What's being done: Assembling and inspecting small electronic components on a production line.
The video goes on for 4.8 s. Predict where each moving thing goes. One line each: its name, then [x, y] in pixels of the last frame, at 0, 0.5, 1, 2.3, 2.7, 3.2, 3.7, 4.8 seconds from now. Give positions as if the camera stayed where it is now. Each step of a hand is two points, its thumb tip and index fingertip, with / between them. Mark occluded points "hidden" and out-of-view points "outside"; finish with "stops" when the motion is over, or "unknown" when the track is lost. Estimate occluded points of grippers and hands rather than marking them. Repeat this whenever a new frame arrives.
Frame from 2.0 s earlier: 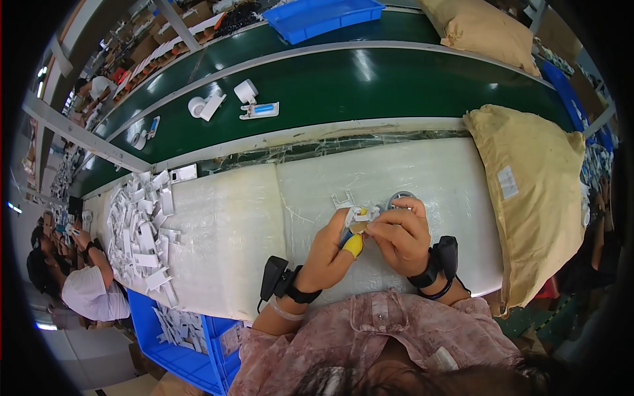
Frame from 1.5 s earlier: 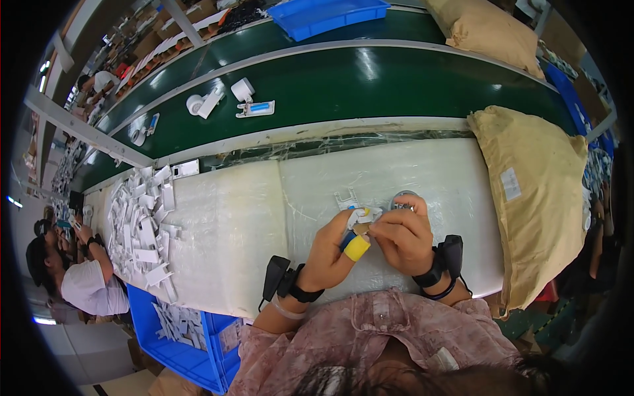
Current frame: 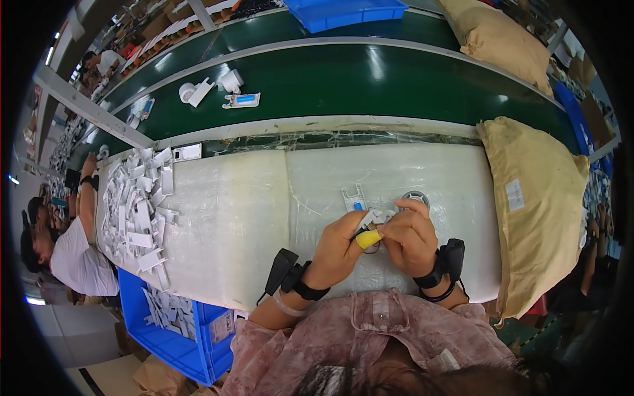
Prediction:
white mini fan assembly with blue battery: [367, 225] [355, 202] [368, 102] stops
white mini fan assembly with blue battery: [355, 200] [366, 208] [378, 217] [359, 220] [359, 226] [368, 213] [355, 219] [365, 199]
left hand: [372, 235]/[376, 219] [352, 197]/[360, 189] [344, 153]/[337, 125] [337, 206]/[358, 183] [349, 231]/[359, 197] [358, 202]/[366, 189] [350, 194]/[367, 192] [363, 210]/[369, 191]
right hand: [383, 234]/[380, 228] [383, 222]/[384, 218] [423, 214]/[419, 216] [377, 222]/[377, 204] [376, 233]/[378, 225] [380, 230]/[383, 224] [389, 238]/[391, 236] [366, 228]/[376, 203]

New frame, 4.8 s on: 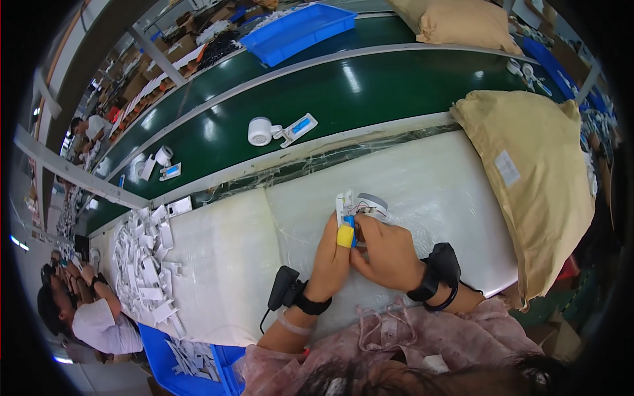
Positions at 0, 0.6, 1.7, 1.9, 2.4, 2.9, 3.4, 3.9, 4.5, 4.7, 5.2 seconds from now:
white mini fan assembly with blue battery: [349, 218] [355, 221] [345, 217] [342, 218] [341, 224] [336, 227] [348, 229] [342, 230] [348, 229] stops
left hand: [346, 230]/[349, 209] [346, 242]/[350, 214] [341, 231]/[345, 211] [346, 232]/[344, 214] [337, 231]/[345, 218] [335, 238]/[328, 208] [343, 239]/[350, 216] [344, 226]/[353, 222] [349, 244]/[352, 221] [348, 248]/[351, 222] [347, 249]/[352, 225]
right hand: [354, 247]/[357, 220] [356, 248]/[361, 220] [350, 252]/[352, 235] [354, 249]/[355, 230] [368, 230]/[362, 212] [373, 248]/[360, 242] [377, 218]/[376, 206] [368, 232]/[364, 230] [371, 230]/[367, 226] [373, 235]/[366, 228] [373, 236]/[365, 230]

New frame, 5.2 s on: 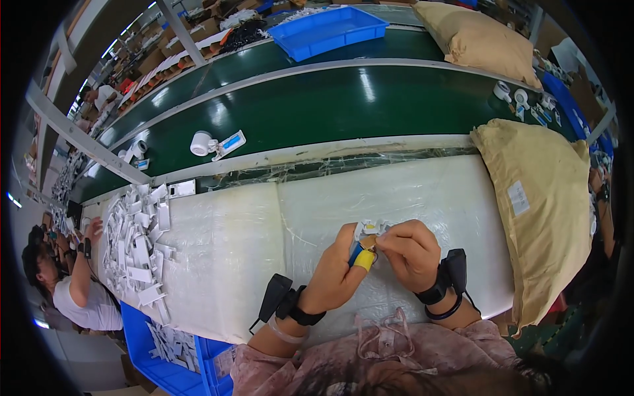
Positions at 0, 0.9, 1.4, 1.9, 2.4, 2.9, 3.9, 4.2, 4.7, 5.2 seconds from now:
left hand: [357, 258]/[365, 233] [364, 246]/[369, 232] [364, 244]/[367, 234] [364, 244]/[369, 237] [369, 245]/[372, 231] [369, 246]/[373, 231] [367, 255]/[370, 236] stops

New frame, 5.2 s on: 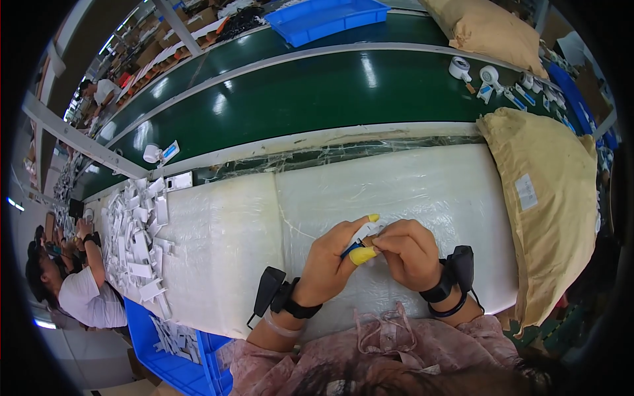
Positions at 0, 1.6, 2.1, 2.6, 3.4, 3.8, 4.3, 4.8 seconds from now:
white mini fan assembly with blue battery: [361, 238] [362, 238] [360, 238] [360, 232] [299, 175] [238, 107] stops
white mini fan assembly with blue battery: [481, 88] [481, 88] [481, 88] [481, 88] [481, 88] [481, 88] [492, 78] [496, 75]
left hand: [369, 251]/[370, 218] [368, 245]/[373, 227] [367, 245]/[373, 229] [363, 245]/[368, 226] [270, 150]/[295, 155] [306, 114]/[300, 104] [392, 78]/[394, 84] [376, 68]/[378, 70]
right hand: [382, 245]/[377, 239] [380, 244]/[375, 240] [378, 246]/[373, 241] [376, 243]/[376, 234] [369, 227]/[368, 201] [355, 235]/[356, 217] [350, 260]/[355, 246] [350, 261]/[356, 248]

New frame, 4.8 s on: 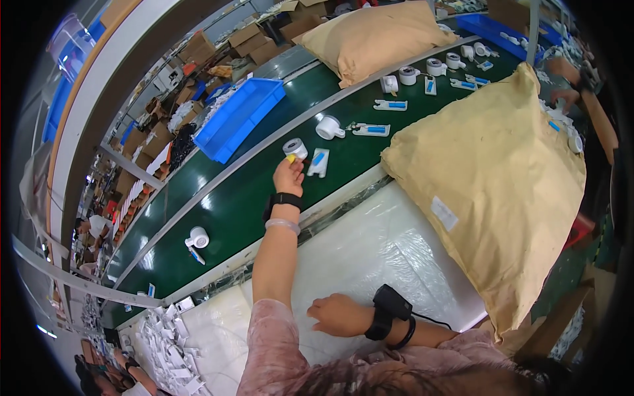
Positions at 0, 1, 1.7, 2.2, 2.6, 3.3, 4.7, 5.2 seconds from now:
white mini fan assembly with blue battery: [314, 160] [287, 329] [315, 324] [285, 330] [294, 315] [286, 315] [306, 312] [304, 314]
left hand: [286, 156]/[290, 155] [276, 271]/[303, 265] [335, 315]/[322, 291] [303, 308]/[304, 297] [307, 295]/[314, 284] [303, 299]/[303, 282] [323, 319]/[324, 296] [321, 323]/[322, 294]
right hand: [314, 329]/[316, 318] [305, 304]/[305, 293] [323, 295]/[324, 293] [335, 319]/[328, 311] [334, 284]/[329, 280] [332, 311]/[320, 303] [336, 306]/[327, 307] [333, 309]/[326, 309]

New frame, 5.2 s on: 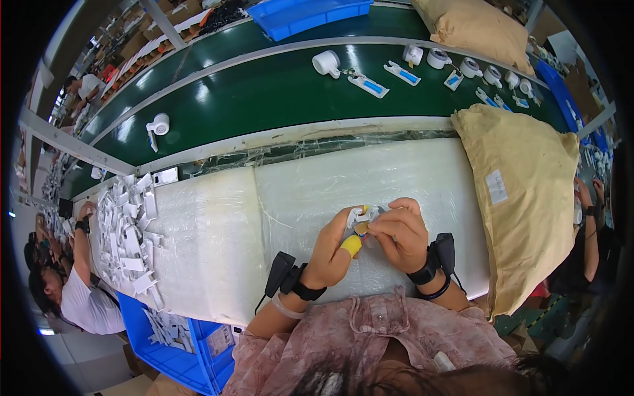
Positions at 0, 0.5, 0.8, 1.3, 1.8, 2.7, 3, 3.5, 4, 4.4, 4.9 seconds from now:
white mini fan assembly with blue battery: [357, 224] [356, 224] [358, 222] [359, 223] [363, 223] [322, 191] [208, 117] [166, 136] stops
white mini fan assembly with blue battery: [366, 84] [366, 84] [366, 84] [366, 84] [366, 84] [366, 84] [308, 91] [284, 136] [258, 225] [264, 222] [285, 217]
left hand: [349, 242]/[364, 210] [358, 238]/[364, 210] [364, 233]/[363, 210] [359, 228]/[362, 216] [367, 230]/[368, 215] [315, 172]/[318, 157] [233, 115]/[218, 102] [290, 125]/[300, 127] [291, 203]/[302, 199] [297, 208]/[309, 194] [305, 200]/[313, 186]
right hand: [373, 230]/[374, 227] [372, 229]/[373, 226] [373, 228]/[374, 224] [374, 229]/[373, 225] [372, 233]/[373, 226] [362, 189]/[363, 176] [324, 110]/[332, 91] [304, 150]/[312, 123] [327, 203]/[320, 193] [329, 223]/[319, 238] [335, 202]/[337, 199]

